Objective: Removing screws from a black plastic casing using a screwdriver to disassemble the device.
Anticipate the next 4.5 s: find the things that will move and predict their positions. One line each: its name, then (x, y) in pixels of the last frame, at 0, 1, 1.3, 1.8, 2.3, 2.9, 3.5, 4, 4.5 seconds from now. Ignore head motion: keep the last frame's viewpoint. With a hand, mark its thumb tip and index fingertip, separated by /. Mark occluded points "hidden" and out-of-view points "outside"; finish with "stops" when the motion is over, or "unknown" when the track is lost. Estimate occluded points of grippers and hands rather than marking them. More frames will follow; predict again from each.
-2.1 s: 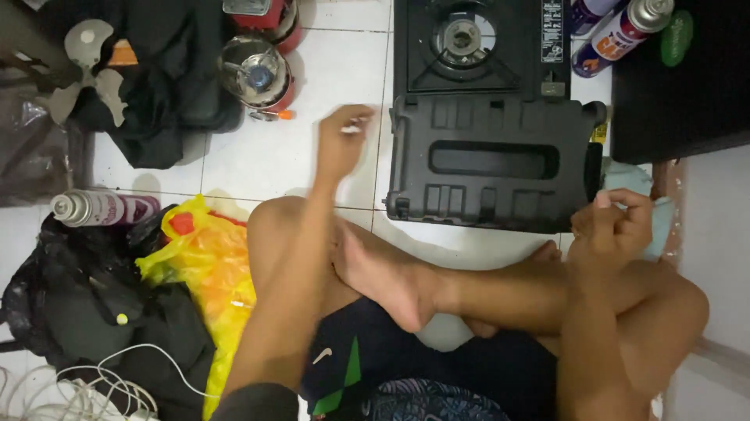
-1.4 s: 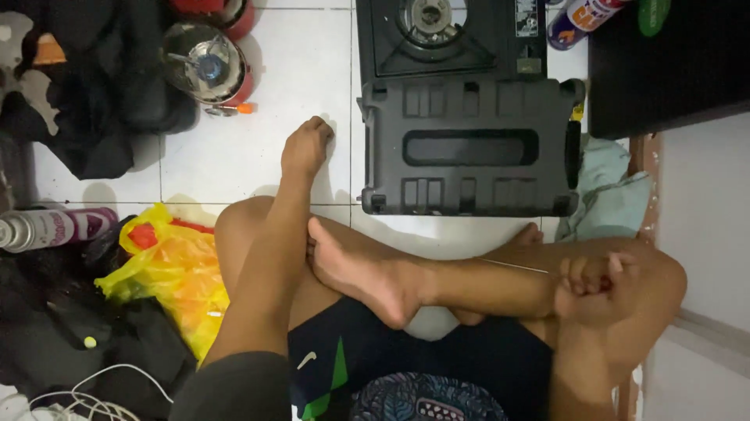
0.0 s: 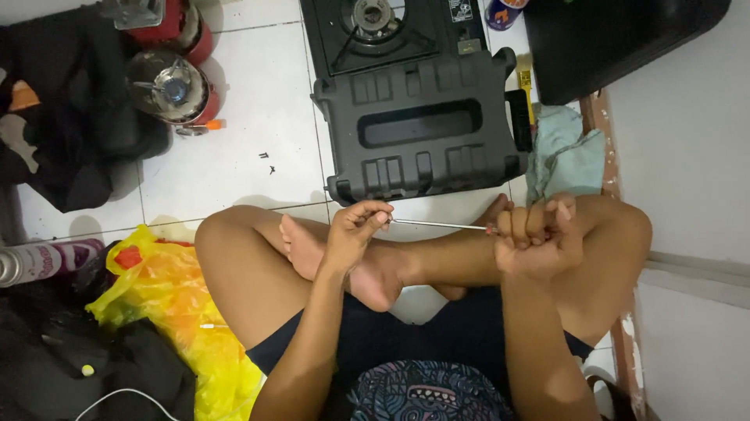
red-handled screwdriver: (475, 228) (473, 230) (474, 231) (470, 231) (460, 223) (477, 215) (428, 211) (389, 209) (381, 204)
small black screw: (388, 220) (389, 225) (393, 224) (395, 222) (388, 215) (392, 205) (372, 213) hidden hidden
left hand: (385, 217)/(390, 210) (389, 219)/(393, 214) (391, 219)/(395, 213) (395, 217)/(399, 211) (387, 210)/(391, 201) (384, 212)/(387, 200) (360, 191)/(342, 158) (371, 196)/(354, 158) (372, 195)/(354, 157)
right hand: (564, 212)/(558, 209) (566, 214)/(554, 212) (566, 215)/(554, 212) (549, 222)/(537, 229) (517, 221)/(511, 207) (491, 213)/(506, 205) (437, 218)/(449, 197) (382, 222)/(387, 203) (368, 212)/(367, 197)

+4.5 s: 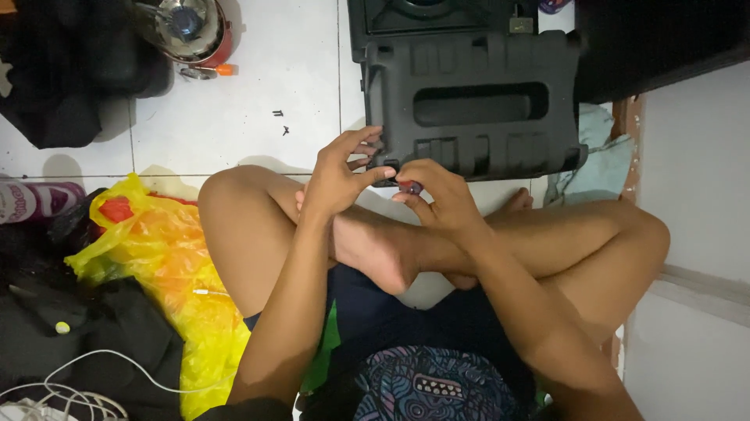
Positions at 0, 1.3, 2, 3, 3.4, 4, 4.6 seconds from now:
red-handled screwdriver: (409, 186) (406, 185) (386, 182) hidden hidden hidden hidden
right hand: (394, 193)/(395, 176) (393, 191)/(395, 179) (396, 182)/(406, 184) (397, 193)/(401, 190) (400, 194)/(396, 177) (392, 188)/(389, 180) (396, 188)/(390, 165)

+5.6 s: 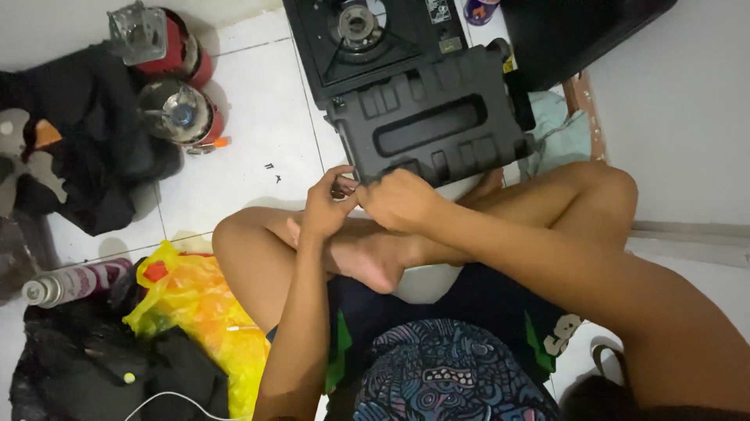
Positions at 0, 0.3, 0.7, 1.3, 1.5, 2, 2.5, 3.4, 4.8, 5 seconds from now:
right hand: (371, 201)/(373, 200) (365, 209)/(366, 199) (369, 208)/(373, 200) (369, 198)/(373, 196) (372, 202)/(374, 200) (364, 199)/(376, 197) (367, 199)/(379, 196) (350, 201)/(342, 208) (379, 208)/(364, 201) (395, 207)/(375, 197)

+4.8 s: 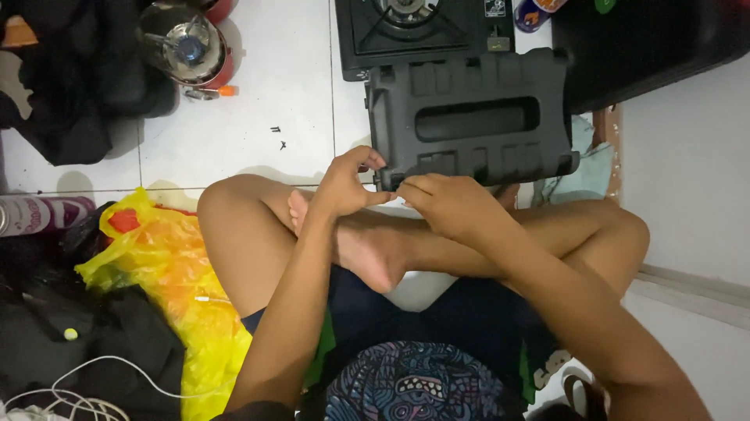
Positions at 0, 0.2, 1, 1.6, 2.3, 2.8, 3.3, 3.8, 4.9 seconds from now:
right hand: (415, 202)/(400, 192) (425, 203)/(405, 189) (421, 195)/(410, 192) (405, 193)/(414, 200) (404, 195)/(415, 208) (410, 193)/(419, 201) (409, 190)/(413, 191) (409, 193)/(412, 206) (403, 150)/(389, 169)

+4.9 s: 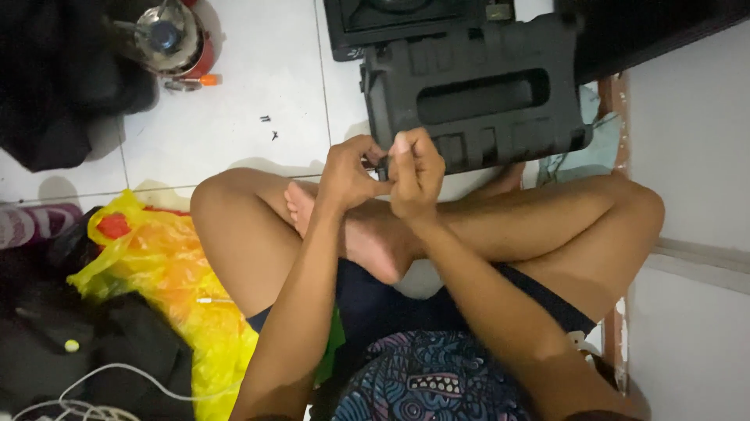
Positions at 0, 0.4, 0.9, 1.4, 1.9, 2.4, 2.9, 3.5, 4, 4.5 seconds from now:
right hand: (401, 142)/(388, 162) (377, 172)/(366, 174) (371, 176)/(369, 183) (417, 157)/(399, 176) (389, 175)/(377, 173) (407, 137)/(389, 156) (413, 127)/(396, 138) (384, 138)/(367, 127) (411, 130)/(401, 120) (411, 127)/(403, 118)

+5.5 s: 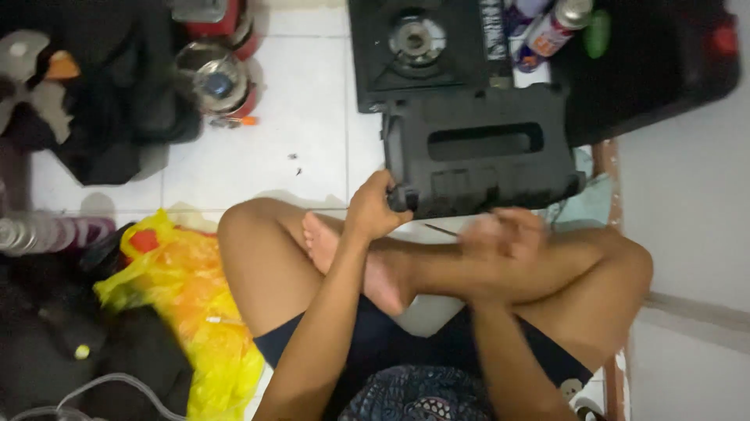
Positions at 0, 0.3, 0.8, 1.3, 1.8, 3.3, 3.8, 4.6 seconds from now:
black plastic casing with handle: (482, 149) (490, 159) (479, 161) (497, 179) (476, 160) (426, 159) (422, 161) (435, 160)
red-handled screwdriver: (455, 235) (638, 255) (622, 270) (608, 283) hidden (563, 215) (493, 260) (495, 250)
left hand: (407, 213)/(390, 193) (400, 213)/(395, 199) (384, 115)/(380, 130) (401, 154)/(406, 121) (422, 212)/(411, 187) (422, 217)/(428, 211) (417, 216)/(422, 211) (289, 153)/(298, 143)
right hand: (486, 218)/(501, 208) (647, 211)/(635, 206) (583, 158)/(586, 170) (608, 196)/(608, 190) (487, 73)/(509, 28) (649, 207)/(645, 216) (517, 241)/(511, 229) (481, 283)/(476, 290)

